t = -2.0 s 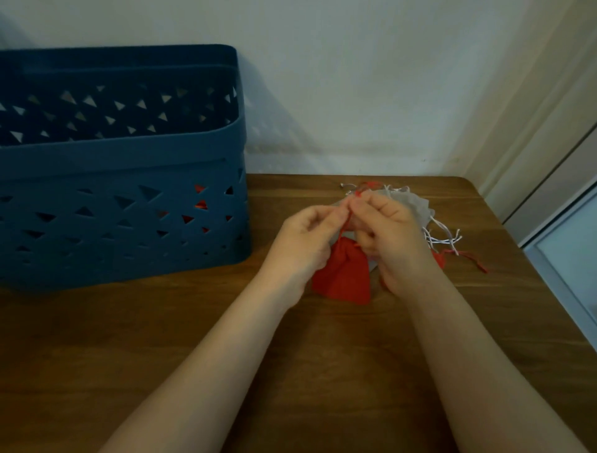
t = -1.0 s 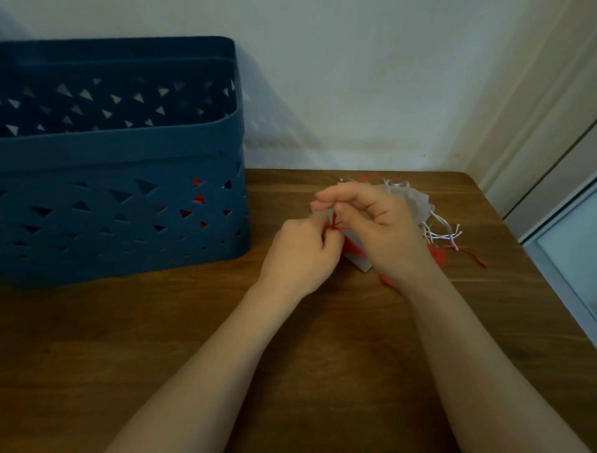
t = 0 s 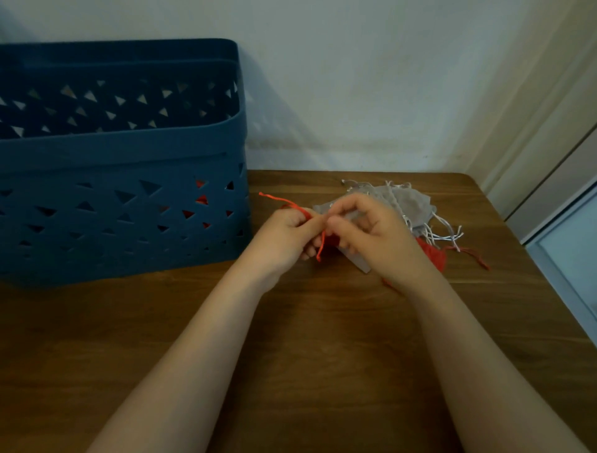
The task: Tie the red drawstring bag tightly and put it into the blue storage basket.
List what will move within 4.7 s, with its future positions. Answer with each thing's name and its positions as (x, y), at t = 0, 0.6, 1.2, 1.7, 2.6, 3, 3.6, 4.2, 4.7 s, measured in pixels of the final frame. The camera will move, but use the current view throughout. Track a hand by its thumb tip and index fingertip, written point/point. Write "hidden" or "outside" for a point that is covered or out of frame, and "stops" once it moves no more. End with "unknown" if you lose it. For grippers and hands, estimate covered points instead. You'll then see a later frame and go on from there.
red drawstring bag: (331, 240) (337, 246) (327, 256) (326, 238) (332, 247) (321, 246) (336, 253) (350, 268) (360, 265)
left hand: (326, 216)/(335, 234) (335, 226)/(339, 233) (323, 208)/(321, 207) (341, 217)/(331, 214) (308, 183)/(308, 220) (328, 196)/(325, 192) (334, 206)/(347, 216) (343, 209)/(337, 237) (345, 211)/(341, 242)
right hand: (327, 221)/(325, 212) (338, 223)/(334, 219) (331, 224)/(329, 232) (350, 204)/(345, 225) (348, 193)/(332, 213) (342, 203)/(328, 208) (345, 199)/(337, 189) (353, 184)/(353, 182) (338, 199)/(339, 161)

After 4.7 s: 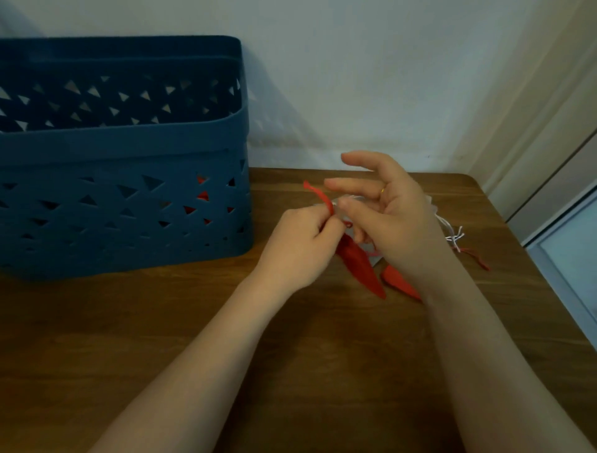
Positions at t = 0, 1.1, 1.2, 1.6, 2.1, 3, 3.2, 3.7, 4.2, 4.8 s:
red drawstring bag: (359, 263) (348, 181) (340, 183) (349, 219) (340, 211) (344, 213) (343, 214) (336, 214) (349, 202) (354, 206)
left hand: (346, 209)/(341, 240) (334, 206)/(341, 208) (337, 211)/(343, 211) (339, 214)/(346, 212) (332, 196)/(341, 193) (338, 194)/(346, 189) (337, 194)/(337, 192) (336, 190)/(342, 187) (335, 189)/(336, 194) (342, 214)/(341, 228)
right hand: (339, 197)/(340, 159) (350, 192)/(355, 206) (347, 200)/(347, 188) (345, 213)/(333, 206) (337, 205)/(337, 201) (342, 198)/(339, 195) (341, 200)/(342, 200) (337, 200)/(335, 201) (351, 193)/(352, 201) (360, 202)/(360, 212)

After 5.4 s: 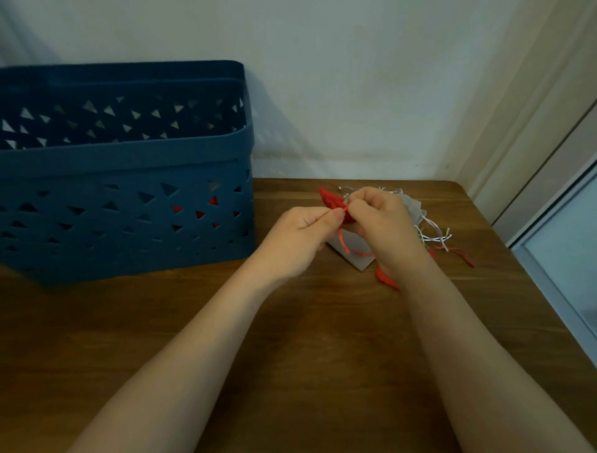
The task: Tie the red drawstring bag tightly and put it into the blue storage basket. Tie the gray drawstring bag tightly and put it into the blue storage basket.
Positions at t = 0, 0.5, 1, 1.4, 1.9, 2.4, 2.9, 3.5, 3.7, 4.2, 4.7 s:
red drawstring bag: (337, 205) (333, 214) (317, 211) (209, 85) hidden hidden hidden hidden hidden hidden hidden
gray drawstring bag: (354, 246) (354, 246) (354, 246) (354, 246) (354, 246) (354, 246) (366, 239) (357, 215) (347, 224) (331, 228) (346, 203)
left hand: (343, 205)/(328, 242) (340, 228)/(308, 266) (321, 218)/(303, 181) (190, 69)/(195, 60) (213, 76)/(207, 84) (344, 213)/(349, 212) (366, 218)/(368, 186) (359, 190)/(355, 189) (339, 180)/(332, 177) (312, 189)/(321, 185) (305, 176)/(315, 181)
right hand: (344, 204)/(345, 212) (341, 208)/(335, 224) (349, 195)/(341, 199) (310, 109)/(290, 118) (302, 158)/(292, 161) (395, 207)/(386, 205) (380, 222)/(384, 211) (361, 196)/(368, 175) (351, 185)/(356, 178) (365, 209)/(371, 225) (405, 164)/(402, 189)

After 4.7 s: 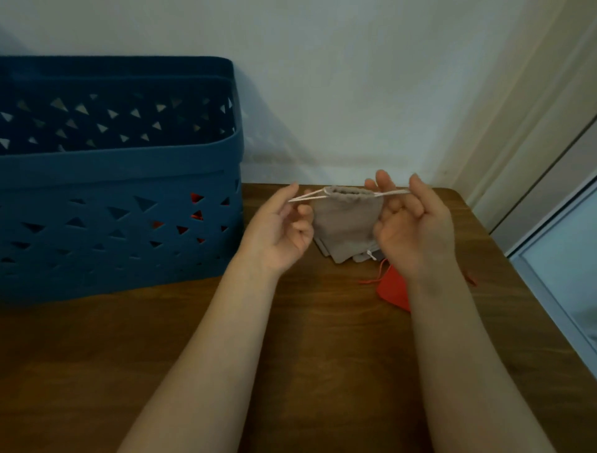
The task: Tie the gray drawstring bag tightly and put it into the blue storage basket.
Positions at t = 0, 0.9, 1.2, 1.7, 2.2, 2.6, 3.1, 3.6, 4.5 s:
gray drawstring bag: (346, 219) (325, 265) (351, 244) (360, 251) (364, 251) (363, 247) (342, 241) (346, 243) (347, 245)
left hand: (299, 185)/(310, 192) (329, 184)/(340, 186) (344, 219)/(355, 213) (347, 207)/(355, 219) (353, 223)/(348, 247) (353, 211)/(354, 240) (341, 208)/(351, 232) (352, 231)/(362, 243) (355, 214)/(352, 211)
right hand: (408, 174)/(407, 204) (323, 206)/(336, 231) (352, 193)/(341, 201) (360, 193)/(347, 198) (358, 186)/(337, 174) (347, 194)/(347, 148) (341, 227)/(339, 229) (355, 236)/(339, 228) (350, 230)/(340, 222)

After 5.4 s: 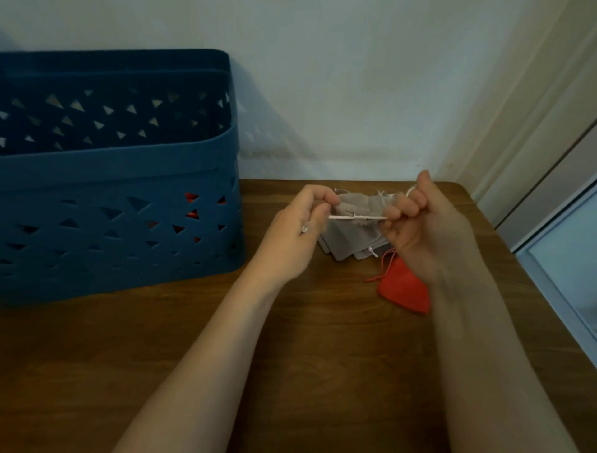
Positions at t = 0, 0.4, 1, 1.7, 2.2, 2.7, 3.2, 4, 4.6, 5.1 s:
gray drawstring bag: (359, 207) (346, 230) (346, 260) (347, 271) (354, 262) (346, 233) (342, 235) (341, 233) (339, 223) (342, 178)
left hand: (327, 200)/(343, 201) (328, 196)/(339, 195) (356, 217)/(360, 222) (339, 211)/(341, 235) (339, 208)/(345, 231) (333, 210)/(347, 227) (341, 215)/(350, 219) (333, 212)/(339, 211) (338, 201)/(343, 193) (350, 205)/(355, 206)
right hand: (422, 169)/(421, 200) (347, 197)/(333, 213) (353, 192)/(342, 206) (352, 183)/(346, 213) (342, 211)/(328, 198) (351, 210)/(345, 204) (350, 223)/(338, 189) (340, 215)/(339, 220) (343, 206)/(339, 210) (379, 188)/(386, 196)

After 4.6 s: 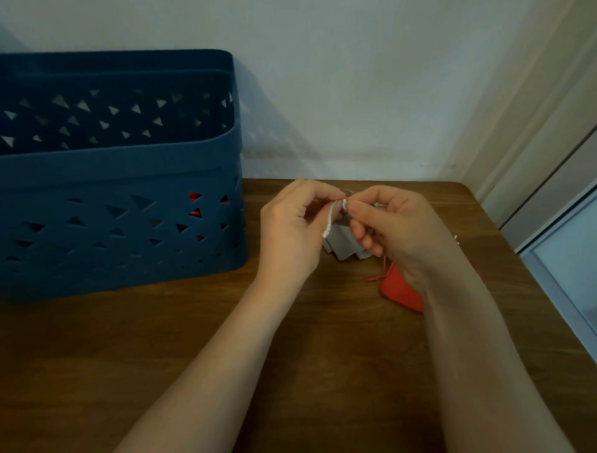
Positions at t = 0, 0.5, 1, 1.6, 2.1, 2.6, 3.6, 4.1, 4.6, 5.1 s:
gray drawstring bag: (341, 222) (344, 178) (343, 183) (342, 201) (222, 60) hidden hidden hidden hidden hidden
gray drawstring bag: (345, 243) (345, 243) (345, 243) (345, 243) (345, 243) (345, 243) (343, 243) (343, 281) (324, 264) (334, 276)
left hand: (340, 201)/(345, 192) (353, 204)/(357, 206) (361, 213)/(365, 215) (344, 210)/(343, 177) (206, 92)/(221, 72) (245, 138)/(250, 124) (322, 215)/(335, 171) (339, 244)/(325, 270) (281, 223)/(282, 249) (258, 231)/(252, 255)
right hand: (345, 205)/(341, 209) (381, 188)/(388, 195) (377, 198)/(388, 207) (377, 179)/(384, 188) (344, 112)/(329, 99) (336, 170)/(319, 167) (362, 227)/(355, 225) (367, 244)/(347, 232) (388, 236)/(391, 267) (409, 217)/(415, 249)

